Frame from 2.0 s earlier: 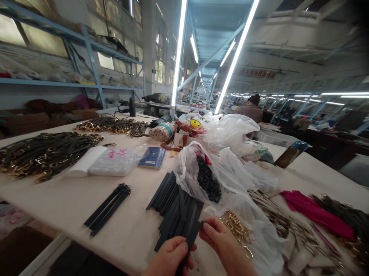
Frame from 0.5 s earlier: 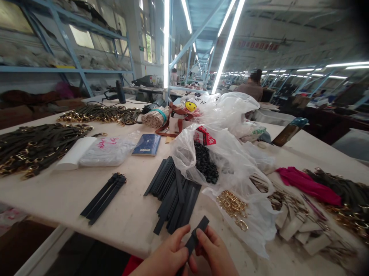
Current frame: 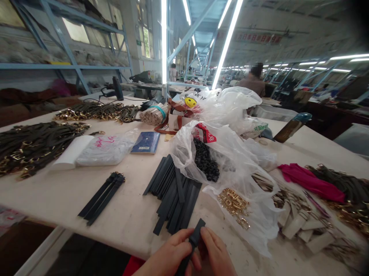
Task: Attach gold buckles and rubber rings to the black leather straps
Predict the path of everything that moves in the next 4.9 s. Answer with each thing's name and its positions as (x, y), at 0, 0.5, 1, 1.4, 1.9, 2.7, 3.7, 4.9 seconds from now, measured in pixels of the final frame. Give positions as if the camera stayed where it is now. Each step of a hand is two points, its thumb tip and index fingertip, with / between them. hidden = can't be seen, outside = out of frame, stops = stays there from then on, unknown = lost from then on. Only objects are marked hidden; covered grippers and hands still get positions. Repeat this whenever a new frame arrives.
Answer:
black leather strap: (190, 247) (193, 235) (189, 238) (183, 237) (183, 236) (189, 246) (185, 249) (184, 248)
gold buckle: hidden hidden (223, 202) (195, 230) (197, 239) (195, 240) (189, 247) (184, 244)
left hand: (194, 246)/(199, 235) (200, 240)/(196, 250) (194, 240)/(193, 245) (192, 235)/(189, 241) (191, 236)/(186, 238) (196, 253)/(196, 255) (193, 249)/(185, 254) (190, 251)/(179, 257)
right hand: (201, 227)/(199, 246) (232, 204)/(230, 206) (227, 202)/(225, 204) (191, 229)/(193, 233) (195, 238)/(195, 234) (198, 239)/(196, 241) (197, 244)/(191, 247) (191, 245)/(192, 251)

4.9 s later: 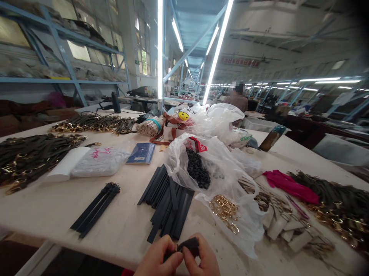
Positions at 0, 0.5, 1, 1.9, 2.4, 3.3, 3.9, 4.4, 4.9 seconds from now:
black leather strap: (176, 251) hidden hidden (170, 250) (172, 244) (176, 255) (176, 259) (178, 267) (178, 263)
gold buckle: (176, 247) hidden hidden hidden (178, 243) (187, 247) (193, 249) (198, 256) hidden
black rubber ring: hidden hidden (197, 201) (183, 245) (188, 237) (187, 253) (184, 260) (185, 268) (185, 264)
right hand: (183, 247)/(184, 254) (205, 189)/(204, 191) (198, 198)/(197, 200) (185, 239)/(179, 242) (192, 233)/(185, 246) (191, 241)/(195, 251) (186, 252)/(191, 254) (188, 262)/(192, 262) (188, 259)/(189, 260)

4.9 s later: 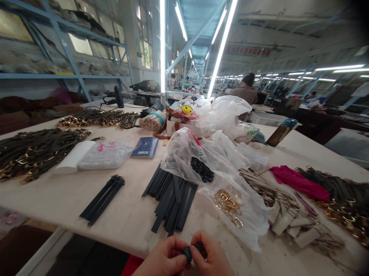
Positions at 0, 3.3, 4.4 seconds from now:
black leather strap: (181, 254) (104, 208) (104, 208)
black leather strap: (177, 189) (179, 216) (184, 223)
left hand: (186, 263)/(186, 253) (183, 202)/(187, 210) (187, 216)/(188, 223)
right hand: (191, 249)/(192, 251) (188, 211)/(189, 222) (198, 203)/(198, 208)

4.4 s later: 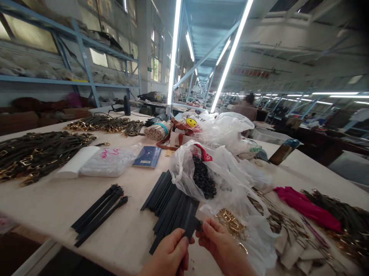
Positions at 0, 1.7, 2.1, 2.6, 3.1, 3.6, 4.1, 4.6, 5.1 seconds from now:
black leather strap: (186, 245) (187, 252) (180, 261) (178, 260) (187, 265) (187, 272) (184, 270) (183, 272) outside
gold buckle: hidden (227, 215) (191, 261) (190, 258) (199, 246) (203, 252) (187, 264) (186, 268) (186, 273)
left hand: (191, 238)/(191, 247) (191, 245)/(192, 261) (191, 261)/(187, 261) (189, 258)/(184, 263) (190, 266)/outside outside (191, 271)/outside (191, 272)/outside outside
right hand: (203, 224)/(202, 230) (229, 217)/(226, 219) (193, 258)/(196, 273) (197, 254)/(191, 265) (202, 249)/(202, 247) (204, 251)/(203, 255) (198, 258)/(194, 271) (188, 270)/(192, 272) (191, 273)/outside

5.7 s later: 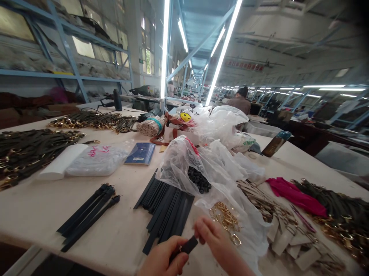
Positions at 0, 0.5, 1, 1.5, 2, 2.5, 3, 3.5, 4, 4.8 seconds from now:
black leather strap: (180, 251) (176, 234) (170, 253) outside (170, 267) (175, 260) (173, 272) outside outside outside
gold buckle: hidden hidden hidden outside (181, 266) (194, 248) (195, 260) hidden hidden hidden
black rubber ring: hidden hidden (187, 237) (188, 256) (186, 258) (184, 260) (180, 271) outside stops
left hand: (185, 258)/(187, 247) (185, 234)/(180, 239) (179, 247)/(177, 254) (177, 275)/(185, 256) (176, 267)/(178, 247) (179, 263)/(182, 262) outside/(185, 267) outside outside outside
right hand: (197, 221)/(195, 234) (203, 195)/(203, 194) (188, 239)/(191, 238) (185, 257)/(186, 257) (188, 262)/(180, 258) (189, 249)/(195, 260) (184, 266)/(187, 266) outside outside outside

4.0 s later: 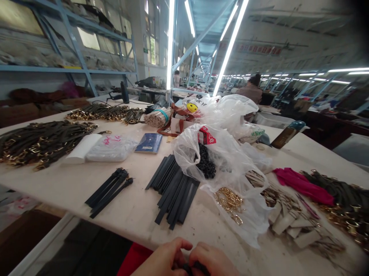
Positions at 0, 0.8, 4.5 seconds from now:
black leather strap: (184, 268) (178, 253) (110, 187)
left hand: outside/(193, 253) (181, 257)/(182, 264) (186, 207)/(180, 210)
right hand: (195, 271)/outside (190, 252)/(190, 252) (206, 177)/(203, 184)

